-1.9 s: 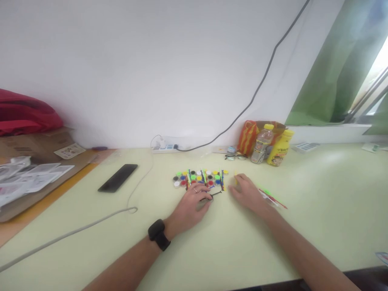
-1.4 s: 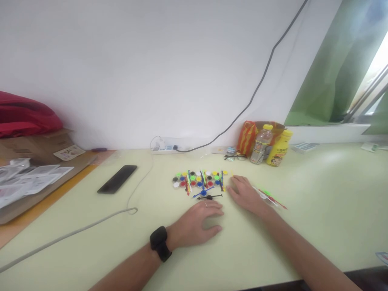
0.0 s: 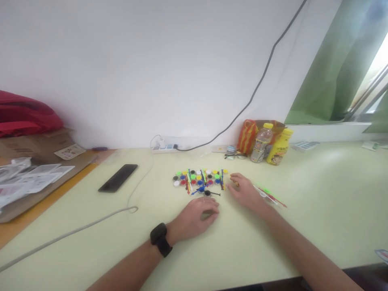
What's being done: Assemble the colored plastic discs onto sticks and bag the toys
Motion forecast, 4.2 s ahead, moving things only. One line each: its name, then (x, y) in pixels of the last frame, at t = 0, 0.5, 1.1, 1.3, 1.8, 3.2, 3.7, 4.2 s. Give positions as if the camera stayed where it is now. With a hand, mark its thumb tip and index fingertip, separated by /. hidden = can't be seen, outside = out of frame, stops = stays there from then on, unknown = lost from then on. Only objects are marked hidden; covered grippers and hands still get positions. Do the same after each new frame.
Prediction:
yellow plastic disc: (226, 171) (231, 178) (222, 208) (210, 211) (209, 201) (210, 200) (210, 198) (211, 196)
yellow arrow stick: hidden (238, 182) (228, 203) (216, 207) (209, 207) (212, 199) (215, 203) (215, 197)
left hand: (218, 217)/(221, 218) (216, 215)/(220, 212) (217, 219)/(220, 204) (217, 216)/(216, 212) (218, 208)/(215, 203) (213, 202)/(213, 203) (215, 201)/(214, 197) (211, 195)/(210, 191)
right hand: (229, 185)/(227, 182) (240, 183)/(239, 187) (235, 198)/(234, 205) (228, 204)/(223, 209) (221, 205)/(217, 203) (217, 199)/(216, 200) (221, 191)/(218, 178) (225, 187)/(224, 204)

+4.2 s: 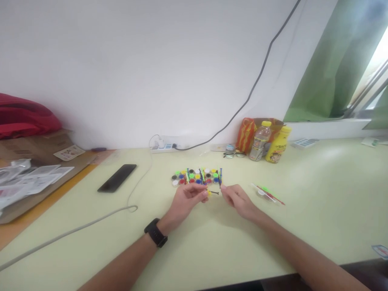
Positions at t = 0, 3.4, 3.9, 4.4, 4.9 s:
yellow arrow stick: (212, 195) (228, 185) stops
right hand: (222, 185)/(222, 202) (233, 185)/(237, 188) (233, 185)/(236, 187) (235, 190)/(237, 192) (235, 188)/(235, 189)

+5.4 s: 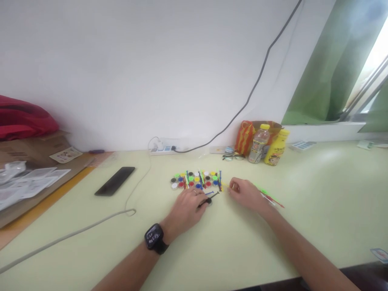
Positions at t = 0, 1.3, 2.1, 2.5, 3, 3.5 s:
blue arrow spinner: (208, 194) (227, 199) (239, 184) (241, 187) (235, 184) (207, 203)
black arrow spinner: (209, 200) hidden (242, 186) (244, 193) (236, 192) (223, 222)
yellow plastic disc: hidden (235, 199) (245, 193) (249, 191) (239, 192) (215, 214)
yellow arrow stick: (226, 187) hidden hidden (249, 191) (240, 193) (217, 221)
left hand: (205, 203)/(209, 201) (210, 211)/(217, 207) (211, 211)/(215, 213) (211, 211)/(215, 213) (211, 209)/(215, 194) (219, 223)/(216, 191)
right hand: (232, 190)/(232, 190) (230, 202)/(230, 200) (241, 188)/(243, 187) (253, 174)/(260, 182) (235, 194)/(232, 189) (218, 227)/(211, 217)

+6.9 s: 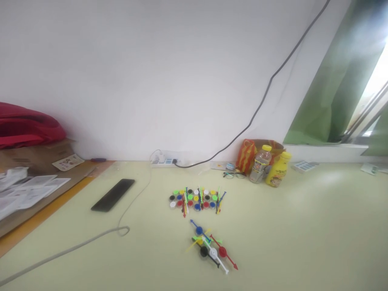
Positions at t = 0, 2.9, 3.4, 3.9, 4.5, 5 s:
clear plastic bag: (206, 171) (206, 171) (206, 171) (206, 171) (203, 170) (215, 185)

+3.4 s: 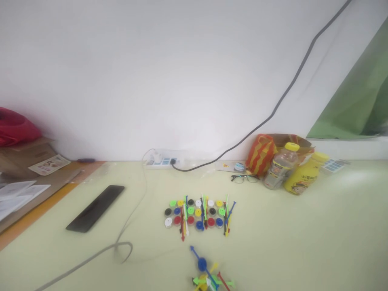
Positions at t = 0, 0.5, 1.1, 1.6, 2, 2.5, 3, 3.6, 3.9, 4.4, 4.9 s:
blue arrow spinner: (202, 264) (202, 264) (202, 264) (202, 264) (202, 264) (202, 264) (202, 264) (202, 264) (203, 254) (226, 245) (235, 216)
clear plastic bag: (208, 172) (208, 172) (207, 170) (221, 190) (215, 219) (214, 213) (211, 197) (198, 185) (201, 193) (206, 210) (209, 215)

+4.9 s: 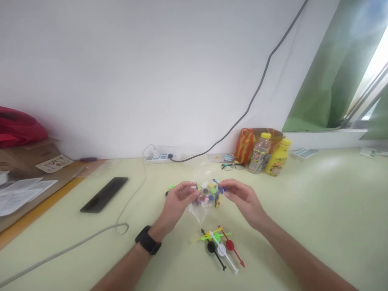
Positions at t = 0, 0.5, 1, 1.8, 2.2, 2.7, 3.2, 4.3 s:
blue arrow spinner: (221, 188) (225, 185) (228, 190) (219, 194) (214, 202) (212, 208) (212, 190) (202, 196)
clear plastic bag: (203, 200) (209, 200) (210, 215) (211, 210) (210, 202) (210, 200) (207, 186) (202, 186)
left hand: (200, 193)/(197, 188) (204, 201)/(203, 198) (206, 203)/(208, 198) (206, 201)/(208, 195) (202, 193)/(204, 190) (203, 194)/(203, 192) (203, 195)/(207, 187) (202, 193)/(208, 191)
right hand: (226, 193)/(221, 187) (231, 183)/(230, 180) (232, 185)/(233, 183) (229, 187)/(229, 186) (223, 191)/(222, 200) (221, 200)/(220, 207) (225, 190)/(221, 189) (218, 202)/(217, 198)

